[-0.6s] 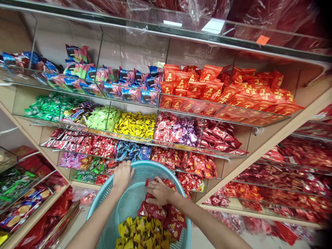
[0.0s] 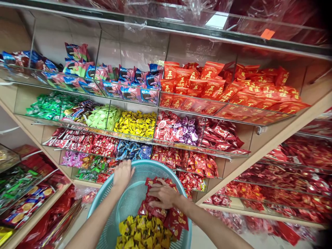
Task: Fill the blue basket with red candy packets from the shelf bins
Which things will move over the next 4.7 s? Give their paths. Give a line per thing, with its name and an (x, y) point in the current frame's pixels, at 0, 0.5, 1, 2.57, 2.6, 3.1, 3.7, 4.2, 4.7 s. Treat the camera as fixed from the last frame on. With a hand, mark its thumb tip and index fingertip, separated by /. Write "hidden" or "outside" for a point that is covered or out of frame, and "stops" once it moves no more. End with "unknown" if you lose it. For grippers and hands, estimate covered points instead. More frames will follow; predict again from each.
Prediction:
handful of dark red candy packets: (155, 189) (156, 195) (158, 195) hidden hidden hidden hidden hidden hidden
right hand: (152, 207)/(150, 198) (140, 189)/(143, 187) (145, 190)/(152, 188) (153, 155)/(158, 151) (153, 155)/(158, 151) (153, 160)/(156, 151) (165, 170)/(166, 157) (163, 216)/(157, 202) (160, 216)/(159, 201)

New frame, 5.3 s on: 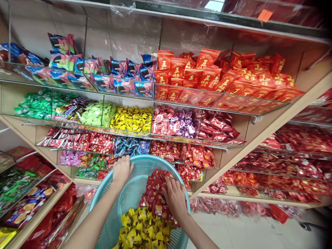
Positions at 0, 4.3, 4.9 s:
blue plastic basket: (140, 206) (182, 204) (178, 201)
left hand: (133, 162)/(129, 161) (181, 164)/(172, 163) (177, 162)/(169, 160)

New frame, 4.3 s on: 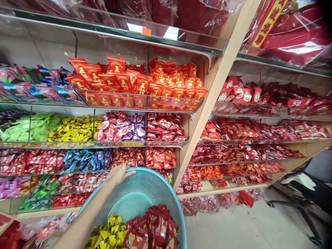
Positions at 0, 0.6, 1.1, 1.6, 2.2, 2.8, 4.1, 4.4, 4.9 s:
handful of red candy packets: hidden hidden hidden hidden hidden (159, 164) (140, 189) (142, 191) (143, 190)

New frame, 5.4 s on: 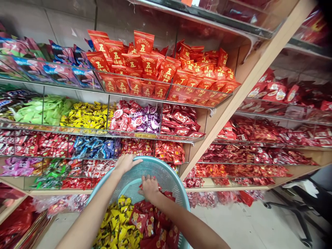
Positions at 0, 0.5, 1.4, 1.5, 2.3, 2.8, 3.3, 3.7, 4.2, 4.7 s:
handful of red candy packets: (144, 187) (148, 192) (152, 187) stops
red candy packet: hidden hidden hidden (182, 160) (181, 160) (155, 179) (155, 181) (155, 181) (155, 181) hidden
red candy packet: hidden hidden hidden hidden hidden hidden hidden hidden (179, 158) (163, 163)
right hand: (140, 191)/(144, 179) (145, 186)/(148, 179) (183, 160)/(185, 160) (184, 161)/(185, 162) (184, 158)/(184, 161) (159, 174)/(157, 177) (163, 168)/(161, 169) (178, 165)/(176, 162) (181, 158)/(178, 157) (170, 163)/(166, 162)

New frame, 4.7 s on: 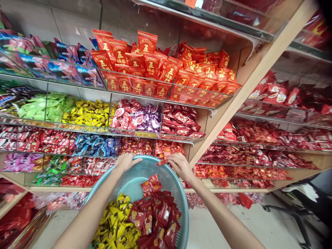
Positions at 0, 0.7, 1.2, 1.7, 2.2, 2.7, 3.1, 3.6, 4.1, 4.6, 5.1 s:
red candy packet: (162, 163) (150, 182) (152, 183) (152, 182) hidden hidden hidden hidden hidden hidden hidden
red candy packet: hidden hidden hidden (165, 156) (158, 168) (154, 180) (155, 180) (158, 182) (159, 182) hidden hidden
red candy packet: hidden hidden hidden hidden hidden hidden hidden hidden (169, 149) (153, 173) (154, 178)
right hand: (170, 162)/(166, 161) (149, 180)/(149, 183) (165, 152)/(167, 145) (165, 155)/(169, 142) (158, 170)/(162, 155) (159, 185)/(157, 168) (156, 181)/(159, 171) (172, 152)/(167, 147) (168, 152)/(169, 143) (150, 178)/(154, 166) (147, 188)/(149, 172)

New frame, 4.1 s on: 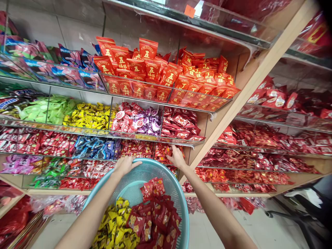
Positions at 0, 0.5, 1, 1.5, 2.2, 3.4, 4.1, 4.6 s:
red candy packet: (169, 151) (153, 176) (154, 182) (157, 185) (158, 185) hidden hidden hidden
red candy packet: hidden hidden hidden hidden (179, 156) (158, 183) (158, 186) (159, 187)
right hand: (168, 155)/(169, 146) (150, 181)/(154, 169) (146, 192)/(149, 176) (170, 157)/(172, 157) (181, 157)/(179, 159) (161, 178)/(158, 182) (163, 159)/(160, 157) (161, 158)/(161, 151)

